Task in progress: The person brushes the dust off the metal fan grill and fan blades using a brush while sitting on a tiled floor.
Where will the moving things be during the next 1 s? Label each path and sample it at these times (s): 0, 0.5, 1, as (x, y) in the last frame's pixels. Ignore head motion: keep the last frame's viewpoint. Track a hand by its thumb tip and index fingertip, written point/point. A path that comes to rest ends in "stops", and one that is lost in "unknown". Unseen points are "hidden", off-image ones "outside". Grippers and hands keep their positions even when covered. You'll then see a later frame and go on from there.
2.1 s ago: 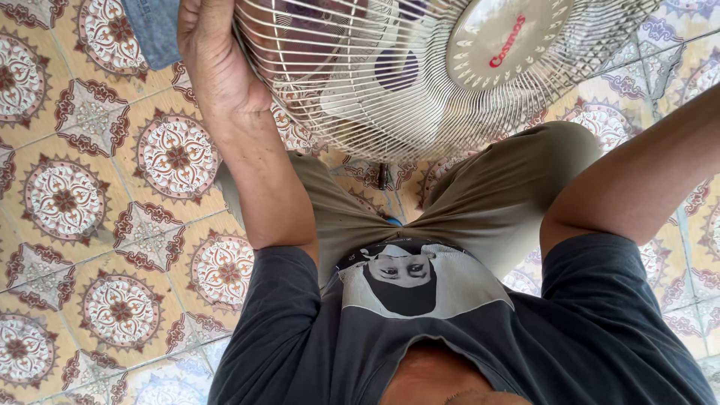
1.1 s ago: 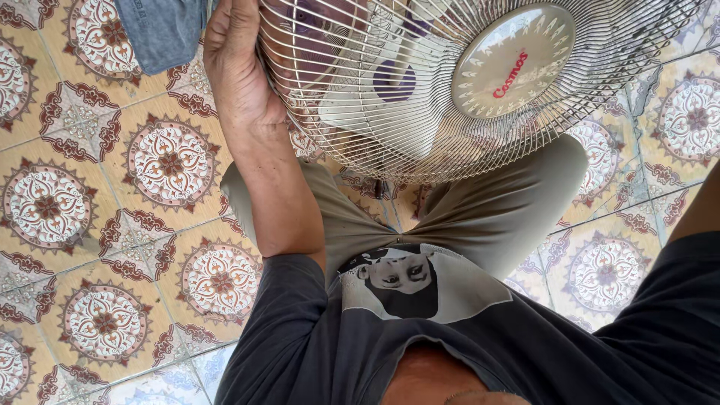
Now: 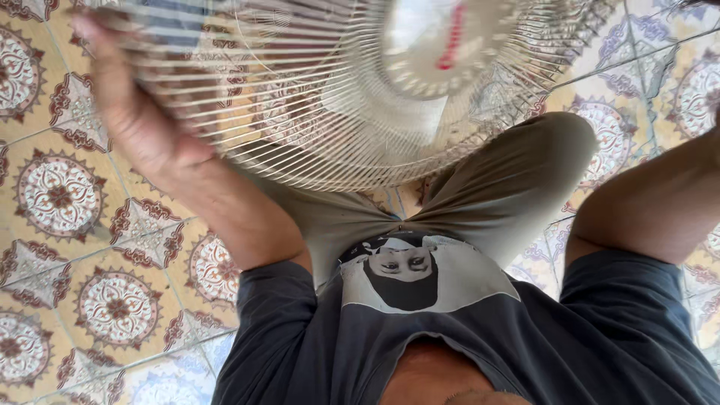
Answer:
round wire fan grill with Cosmos badge: (388, 62) (150, 144) (277, 113)
left hand: (116, 49)/(138, 24) outside (131, 103)/(168, 86)
right hand: (673, 31)/(689, 23) (635, 19)/(651, 11) (565, 28)/(579, 17)

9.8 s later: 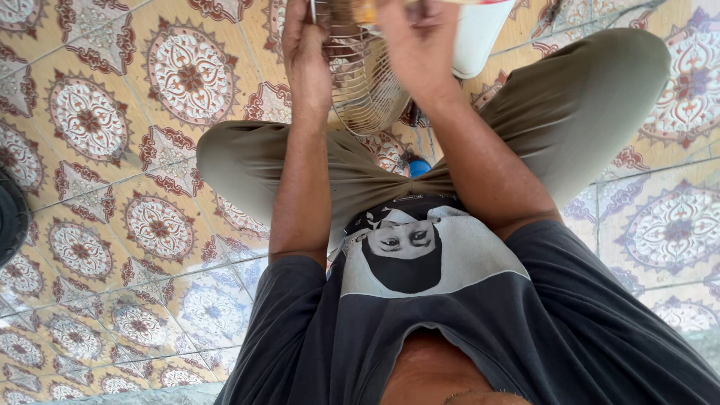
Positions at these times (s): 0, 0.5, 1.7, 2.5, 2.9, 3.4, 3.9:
round wire fan grill with Cosmos badge: (366, 65) (356, 57) (358, 54) (360, 28) (368, 58) (374, 54) (369, 68)
paintbrush with yellow and red handle: (367, 11) (411, 12) hidden outside outside outside (376, 10)
left hand: (316, 31)/outside (284, 21)/outside (280, 23)/outside outside outside (317, 7)/outside (323, 9)/outside
right hand: outside/(392, 11) outside outside/(424, 9) outside outside outside outside/(406, 11)

